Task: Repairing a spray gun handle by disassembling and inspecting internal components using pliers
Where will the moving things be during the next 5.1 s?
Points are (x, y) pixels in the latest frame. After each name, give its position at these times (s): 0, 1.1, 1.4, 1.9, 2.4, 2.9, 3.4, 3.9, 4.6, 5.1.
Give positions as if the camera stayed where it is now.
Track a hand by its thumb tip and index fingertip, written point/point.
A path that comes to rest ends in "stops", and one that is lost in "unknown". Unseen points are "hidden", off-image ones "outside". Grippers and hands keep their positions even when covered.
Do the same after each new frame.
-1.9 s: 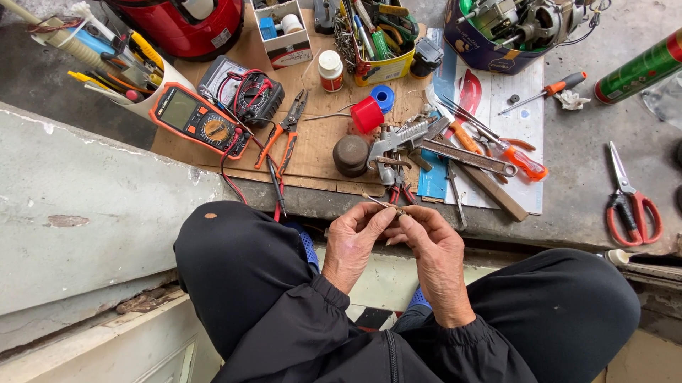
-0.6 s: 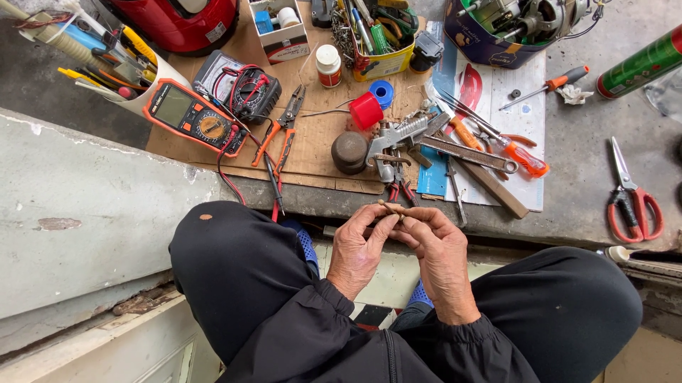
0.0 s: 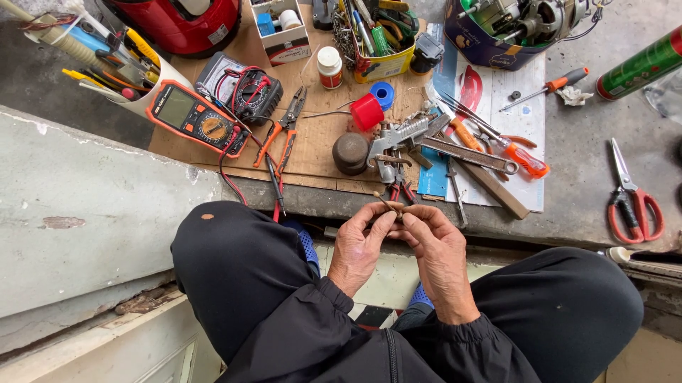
left hand: (392, 213)/(397, 207) (382, 207)/(392, 205) (393, 214)/(400, 205) (387, 212)/(390, 210) (365, 197)/(367, 200) (366, 201)/(369, 203) (364, 198)/(365, 199) (395, 218)/(397, 211) (393, 219)/(396, 211) (397, 223)/(402, 214)
right hand: (407, 218)/(407, 210) (405, 219)/(408, 212) (408, 216)/(409, 209) (400, 221)/(396, 215) (400, 223)/(400, 214) (401, 217)/(397, 212) (411, 216)/(410, 208) (406, 219)/(406, 210) (407, 218)/(400, 216) (409, 217)/(396, 231)

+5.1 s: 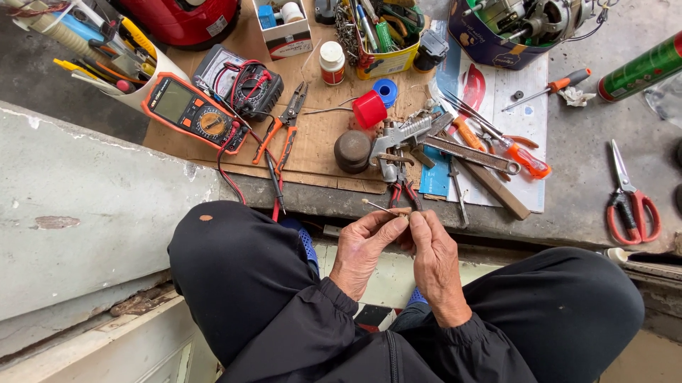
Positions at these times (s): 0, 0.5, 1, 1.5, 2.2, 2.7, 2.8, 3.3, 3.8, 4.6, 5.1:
right hand: (415, 217)/(401, 232) (426, 214)/(400, 233) (421, 210)/(409, 253) (423, 208)/(420, 260) (412, 216)/(394, 222) (413, 218)/(392, 226) (418, 218)/(393, 219) (419, 217)/(398, 239) (417, 222)/(396, 238) (413, 220)/(394, 237) (419, 214)/(412, 258)

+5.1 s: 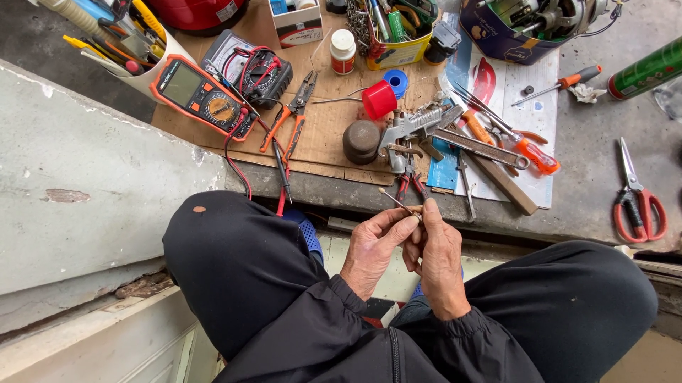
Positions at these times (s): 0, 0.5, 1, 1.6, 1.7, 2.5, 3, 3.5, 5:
left hand: (414, 221)/(423, 214) (402, 212)/(413, 210) (401, 212)/(405, 211) (405, 214)/(405, 215) (401, 211)/(401, 212) (401, 213)/(407, 209) (389, 208)/(399, 204) (392, 207)/(397, 206) (429, 173)/(431, 164)
right hand: (429, 203)/(421, 247) (423, 209)/(399, 216) (421, 211)/(411, 237) (421, 210)/(407, 235) (418, 209)/(407, 234) (422, 209)/(397, 219) (418, 210)/(402, 229) (403, 212)/(405, 204) (458, 175)/(455, 168)

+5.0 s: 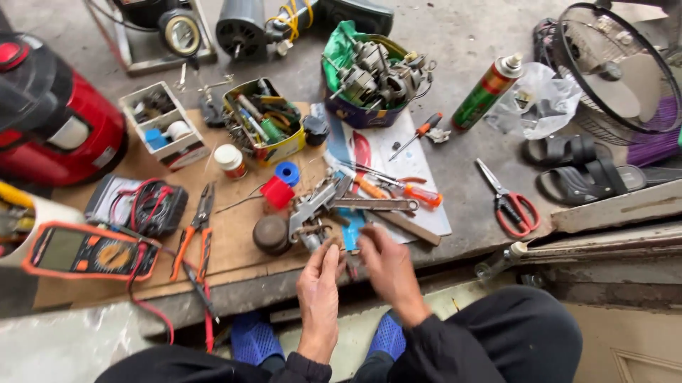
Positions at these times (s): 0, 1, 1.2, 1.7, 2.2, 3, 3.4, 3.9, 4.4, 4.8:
red and black needle-nose pliers: (350, 266) (350, 266) (350, 266) (350, 266) (350, 266) (350, 266) (350, 266) (350, 266) (350, 266) (331, 255)
small black cap nut: (395, 146) (295, 146) (268, 146) (260, 152) (262, 165) hidden hidden hidden hidden hidden
left hand: (333, 250)/(336, 239) (281, 241)/(266, 234) (267, 247)/(255, 241) (267, 255)/(258, 245) (300, 258)/(290, 248) (292, 254)/(284, 249) (290, 257)/(281, 249) (259, 256)/(280, 254) (318, 243)/(302, 242) (322, 233)/(315, 232)
right hand: (361, 241)/(358, 234) (324, 142)/(329, 141) (277, 145)/(274, 143) (270, 157)/(266, 146) (272, 163)/(275, 170) (270, 131)/(269, 122) (269, 128)/(268, 124) (354, 201)/(351, 188) (342, 265)/(341, 254) (342, 267)/(340, 258)

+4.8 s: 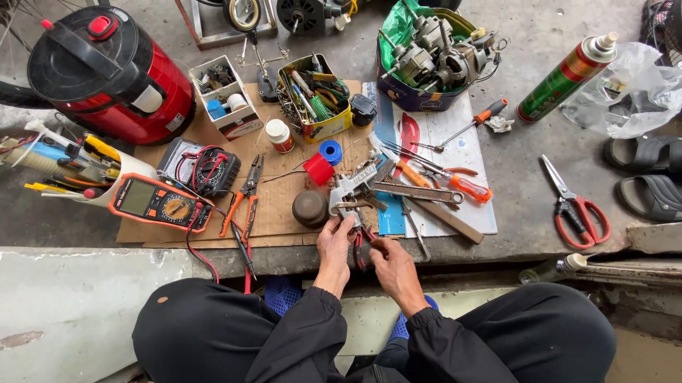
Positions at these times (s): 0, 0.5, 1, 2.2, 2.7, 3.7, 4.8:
silver spray gun body: (351, 188) (375, 205) (347, 218) (294, 231) (302, 232) (303, 235) (307, 239)
red and black needle-nose pliers: (361, 238) (366, 254) (362, 241) (379, 238) (357, 280) (358, 283) (362, 283)
left hand: (355, 216)/(349, 214) (381, 248)/(373, 240) (335, 243)/(352, 232) (320, 241)/(306, 226) (322, 245)/(316, 226) (330, 253)/(319, 228) (338, 254)/(330, 233)
right hand: (370, 252)/(370, 243) (361, 228)/(363, 213) (374, 230)/(364, 230) (383, 237)/(379, 233) (356, 285)/(347, 303) (355, 287)/(353, 311) (361, 287)/(352, 303)

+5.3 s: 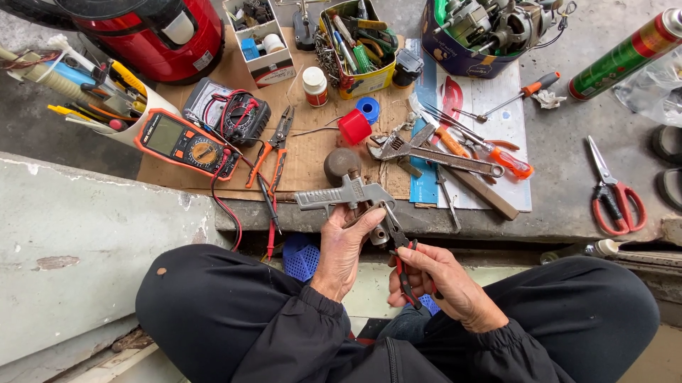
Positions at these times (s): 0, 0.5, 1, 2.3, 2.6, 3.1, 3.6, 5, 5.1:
silver spray gun body: (348, 195) (347, 198) (344, 195) (358, 198) (359, 198) (357, 197) (361, 201) (353, 204) (352, 204)
red and black needle-nose pliers: (402, 246) (397, 245) (410, 246) (413, 259) (412, 260) (412, 258) (418, 260) (409, 208) (407, 206)
left hand: (381, 213)/(372, 191) (379, 212)/(369, 193) (369, 208)/(362, 190) (390, 222)/(380, 199) (389, 223)/(381, 199) (387, 222)/(378, 196) (388, 224)/(383, 205) (368, 212)/(371, 200) (368, 213)/(372, 203)
right hand: (399, 248)/(395, 269) (391, 248)/(392, 268) (400, 252)/(404, 269) (411, 262)/(407, 282) (412, 264)/(397, 279) (416, 273)/(392, 269) (404, 271)/(406, 283) (387, 218)/(384, 213) (385, 218)/(389, 219)

